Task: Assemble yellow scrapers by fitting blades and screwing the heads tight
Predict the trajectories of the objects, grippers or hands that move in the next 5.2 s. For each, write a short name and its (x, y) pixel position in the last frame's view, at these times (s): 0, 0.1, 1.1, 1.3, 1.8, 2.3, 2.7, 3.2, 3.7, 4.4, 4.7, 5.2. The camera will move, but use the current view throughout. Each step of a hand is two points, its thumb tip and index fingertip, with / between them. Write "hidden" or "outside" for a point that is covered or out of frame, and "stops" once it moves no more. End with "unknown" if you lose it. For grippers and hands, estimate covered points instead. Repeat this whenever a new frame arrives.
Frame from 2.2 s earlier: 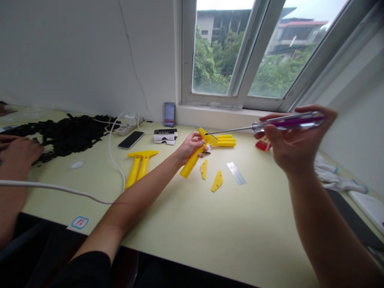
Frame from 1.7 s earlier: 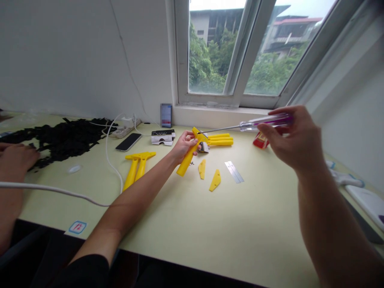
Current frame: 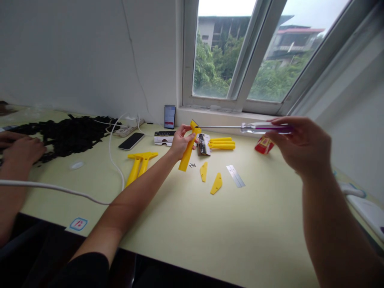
purple-handled screwdriver: (247, 128) (249, 132) (250, 130) (253, 130) (252, 133) (248, 132) (245, 132) (245, 131) (249, 129) (255, 128) (257, 147) (262, 165)
yellow scraper with fitted blade: (190, 146) (190, 145) (189, 145) (191, 147) (191, 148) (190, 148) (190, 148) (190, 148) (190, 149) (182, 143) (182, 143) (192, 147)
left hand: (199, 134)/(192, 130) (199, 134)/(192, 130) (200, 132)/(192, 129) (200, 133)/(193, 130) (201, 134)/(193, 131) (201, 134)/(194, 132) (201, 134)/(194, 132) (201, 136)/(194, 134) (201, 137)/(193, 135) (190, 131)/(184, 126) (187, 131)/(186, 126) (203, 140)/(196, 137)
right hand: (266, 134)/(274, 124) (270, 127)/(270, 128) (266, 127)/(275, 123) (273, 122)/(278, 125) (269, 124)/(271, 126) (263, 130)/(265, 127) (263, 129)/(269, 126) (260, 130)/(267, 123) unknown

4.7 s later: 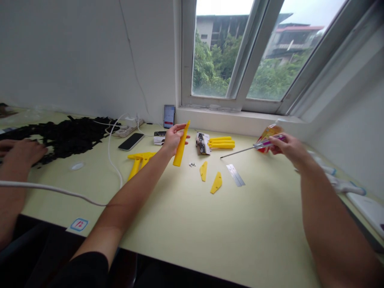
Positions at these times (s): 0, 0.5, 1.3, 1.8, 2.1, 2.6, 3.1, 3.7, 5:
purple-handled screwdriver: (256, 146) (257, 164) stops
yellow scraper with fitted blade: (182, 143) (192, 147) (222, 142) (226, 136) (244, 125) (255, 123) (246, 128) hidden (217, 140)
black-and-white cardboard sleeve: (160, 139) (160, 139) (160, 139) (177, 136) (222, 128) (237, 132) (232, 138) (228, 139) (206, 142)
left hand: (187, 131)/(186, 126) (202, 140)/(196, 137) (182, 134)/(172, 124) (181, 140)/(173, 121) (206, 147)/(204, 117) (214, 155)/(214, 124) (217, 160)/(219, 129) (226, 160)/(228, 127) (205, 138)/(206, 133)

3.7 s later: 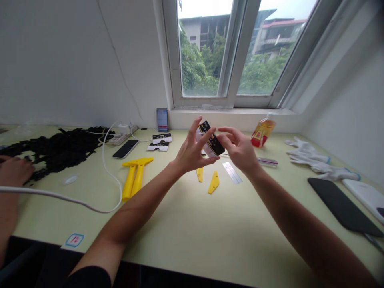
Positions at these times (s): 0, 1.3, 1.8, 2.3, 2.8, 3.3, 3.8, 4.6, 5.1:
black-and-white cardboard sleeve: (211, 139) (200, 142) (200, 143) (197, 142) stops
yellow T-shaped scraper handle: (139, 175) (139, 175) (139, 175) (139, 175) (129, 181) (158, 185) (146, 184) (142, 186) (146, 185)
yellow clamp plate: (200, 174) (200, 174) (200, 174) (200, 174) (200, 174) (202, 166) (200, 164) (204, 163) (204, 163)
left hand: (219, 159)/(216, 127) (199, 138)/(200, 133) (200, 149)/(198, 142) (192, 143)/(188, 141) (152, 166)/(148, 159) (183, 161)/(183, 163) (174, 160)/(173, 164) stops
right hand: (220, 135)/(218, 130) (288, 227)/(279, 208) unknown

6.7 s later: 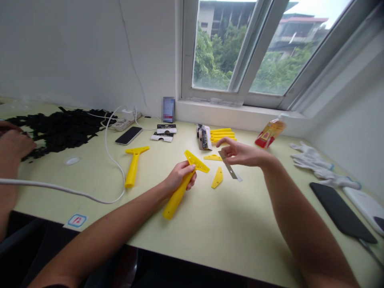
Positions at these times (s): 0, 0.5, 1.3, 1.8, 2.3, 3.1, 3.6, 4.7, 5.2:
yellow T-shaped scraper handle: (185, 182) (190, 196) (188, 193) (188, 192) (187, 192) (183, 184) (182, 183) (184, 186) (184, 187)
yellow clamp plate: (217, 178) (217, 178) (217, 178) (217, 178) (217, 178) (214, 184) (214, 187) (197, 163) (196, 163)
steel scraper blade: (228, 165) (215, 171) (207, 168) (209, 167) (212, 167) (203, 161) (200, 160) hidden (197, 158)
left hand: (197, 165)/(196, 169) (208, 180)/(206, 184) (204, 174)/(202, 177) (203, 172)/(201, 176) (202, 172)/(201, 176) (196, 165)/(193, 169) stops
right hand: (224, 163)/(218, 151) (207, 170)/(202, 155) (199, 165)/(198, 154) (199, 163)/(198, 152) (201, 165)/(196, 151) (222, 184)/(216, 178) (221, 191)/(216, 184) (198, 161)/(197, 162) (198, 162)/(200, 164)

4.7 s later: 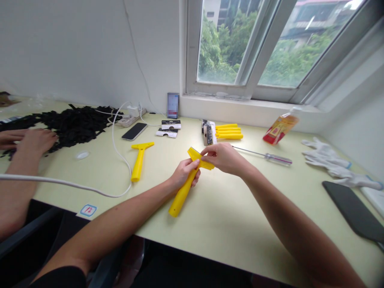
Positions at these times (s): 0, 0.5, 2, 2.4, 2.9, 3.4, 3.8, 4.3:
yellow T-shaped scraper handle: (188, 182) (188, 182) (181, 173) (179, 172) (180, 172) (181, 174) (185, 183) (184, 181)
yellow clamp plate: (201, 159) (200, 159) (191, 151) (188, 149) (189, 150) (191, 152) (195, 157) (200, 159)
steel scraper blade: hidden (199, 152) (192, 148) (190, 145) (191, 147) (193, 149) (194, 148) (203, 156)
small black screw: hidden hidden hidden hidden hidden (207, 150) (195, 155) (196, 156)
left hand: (200, 159)/(198, 166) (201, 159)/(198, 166) (194, 151)/(191, 161) (191, 148)/(187, 158) (192, 148)/(188, 158) (194, 151)/(191, 160) (203, 159)/(199, 169) (203, 159)/(199, 170)
right hand: (203, 157)/(201, 158) (202, 158)/(204, 160) (214, 147)/(213, 151) (203, 156)/(202, 158) (203, 157)/(202, 159) (208, 150)/(207, 152) (197, 154)/(196, 157) (196, 156)/(195, 146)

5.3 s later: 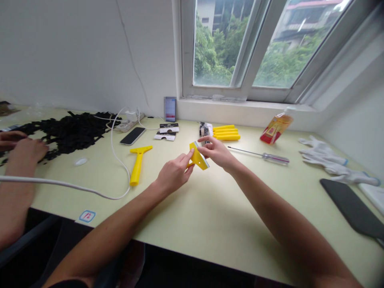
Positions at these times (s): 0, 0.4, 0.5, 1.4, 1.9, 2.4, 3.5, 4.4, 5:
purple-handled screwdriver: (261, 155) (261, 155) (261, 155) (261, 155) (261, 155) (261, 155) (264, 147) (237, 143) (233, 141)
yellow T-shaped scraper handle: (190, 160) (173, 165) (174, 166) (177, 172) (177, 172) (178, 174) stops
yellow clamp plate: (199, 157) (179, 145) (180, 145) (185, 149) (185, 149) (188, 151) (182, 150) stops
steel scraper blade: (202, 154) (182, 139) (182, 140) (186, 144) (186, 144) (189, 146) (182, 145) stops
left hand: (192, 165)/(194, 151) (186, 149)/(183, 142) (188, 149)/(184, 147) (188, 154)/(188, 159) (188, 155)/(188, 162) (192, 157)/(189, 164) (189, 154)/(184, 160) stops
right hand: (199, 147)/(198, 142) (199, 158)/(197, 159) (199, 158)/(197, 160) (196, 150)/(194, 151) (196, 151)/(195, 150) (197, 153)/(198, 145) (276, 149)/(280, 146) (252, 134)/(258, 134) (247, 126)/(256, 133)

